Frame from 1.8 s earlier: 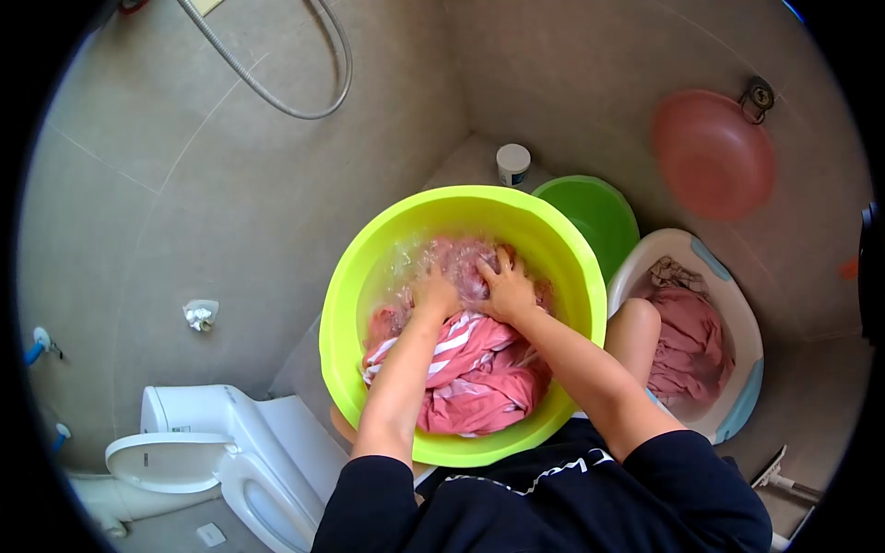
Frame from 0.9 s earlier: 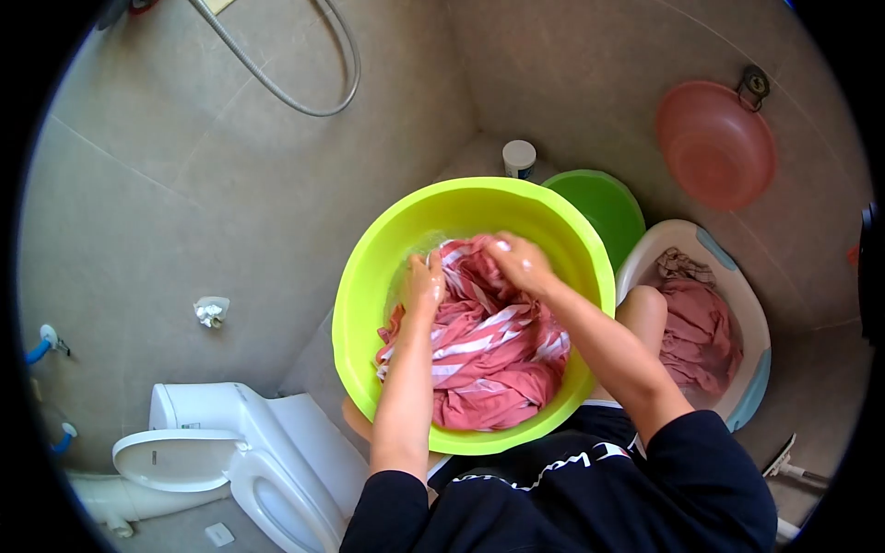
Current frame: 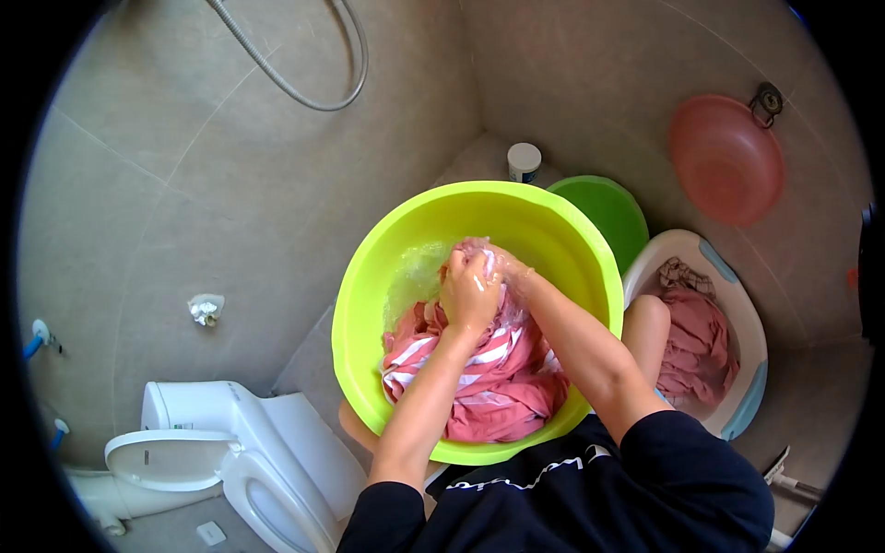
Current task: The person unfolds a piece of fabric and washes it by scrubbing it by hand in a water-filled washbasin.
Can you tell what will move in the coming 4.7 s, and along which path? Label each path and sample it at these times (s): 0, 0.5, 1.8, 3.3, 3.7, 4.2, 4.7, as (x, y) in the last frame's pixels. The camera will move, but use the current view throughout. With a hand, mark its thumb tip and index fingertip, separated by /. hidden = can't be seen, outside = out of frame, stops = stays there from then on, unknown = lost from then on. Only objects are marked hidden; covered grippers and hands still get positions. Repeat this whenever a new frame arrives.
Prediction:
left hand: (497, 261)/(484, 259) (486, 343)/(436, 304) (492, 344)/(445, 317) (494, 350)/(469, 336) (491, 356)/(460, 322) (447, 346)/(414, 306) (477, 394)/(451, 343)
right hand: (464, 247)/(453, 248) (493, 288)/(497, 242) (512, 218)/(515, 196) (506, 331)/(495, 301) (481, 265)/(490, 263) (531, 319)/(531, 316) (514, 275)/(515, 266)

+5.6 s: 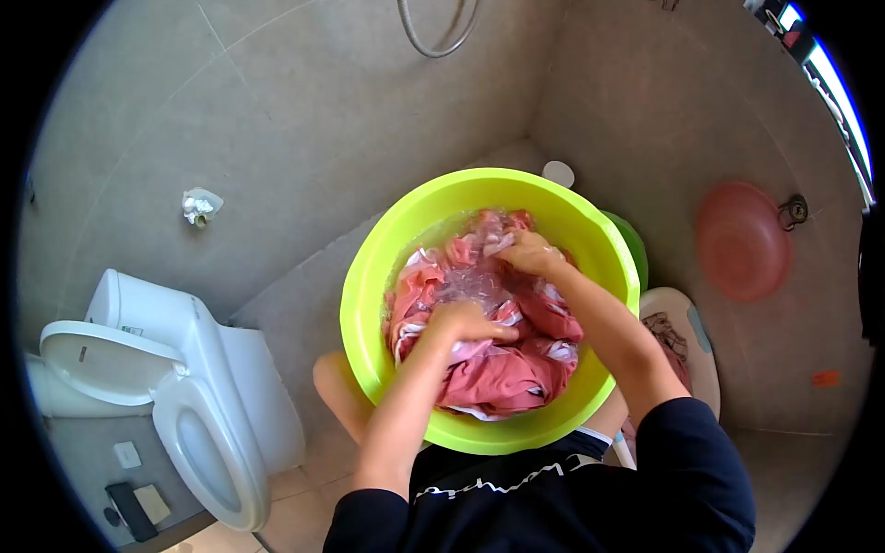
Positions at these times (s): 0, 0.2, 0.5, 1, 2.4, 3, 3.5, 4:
pink and white striped fabric: (484, 318) (495, 316) (505, 318) (491, 327) (485, 328) (494, 327) (491, 322) (495, 309)
left hand: (513, 334)/(476, 316) (515, 287)/(484, 262) (503, 271)/(485, 248) (482, 260)/(476, 233) (492, 252)/(484, 246) (453, 222)/(464, 241) (512, 316)/(464, 306) (504, 318)/(469, 305)
right hand: (496, 252)/(499, 240) (540, 240)/(539, 232) (582, 224)/(574, 210) (498, 254)/(502, 223) (516, 216)/(504, 217) (523, 231)/(522, 236) (469, 251)/(467, 237) (514, 202)/(521, 192)

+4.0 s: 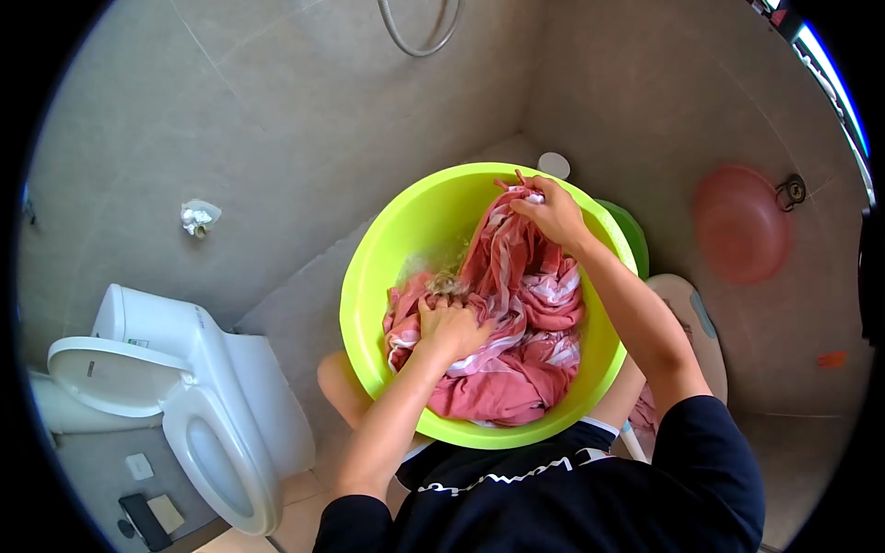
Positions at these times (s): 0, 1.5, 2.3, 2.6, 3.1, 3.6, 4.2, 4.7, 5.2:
pink and white striped fabric: (494, 315) (491, 329) (518, 341) (515, 330) (516, 336) (524, 339) (512, 324) (511, 323) (526, 324)
left hand: (503, 324)/(468, 311) (501, 342)/(468, 303) (544, 313)/(521, 263) (424, 260)/(484, 265) (528, 216)/(536, 220) (563, 297)/(536, 236) (506, 344)/(498, 291) (448, 242)/(506, 262) (523, 219)/(530, 218)
right hand: (510, 205)/(518, 194) (490, 221)/(500, 206) (574, 226)/(534, 218) (555, 220)/(537, 219) (537, 286)/(524, 260) (588, 253)/(557, 250) (561, 188)/(534, 192) (555, 251)/(529, 247) (576, 310)/(539, 293)

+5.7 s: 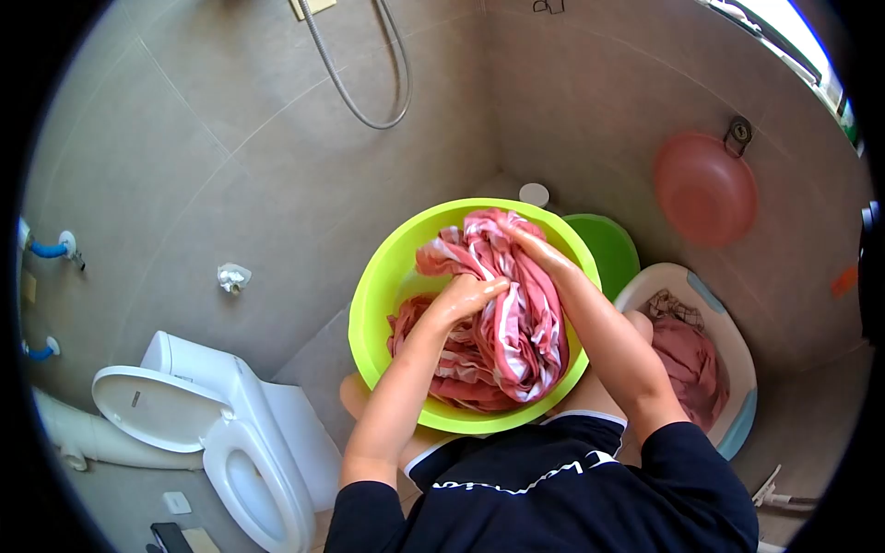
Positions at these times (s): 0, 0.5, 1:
left hand: (506, 276)/(500, 271) (423, 247)/(441, 248) (421, 219)/(452, 215)
right hand: (495, 212)/(476, 221) (505, 241)/(490, 244) (478, 275)/(467, 278)

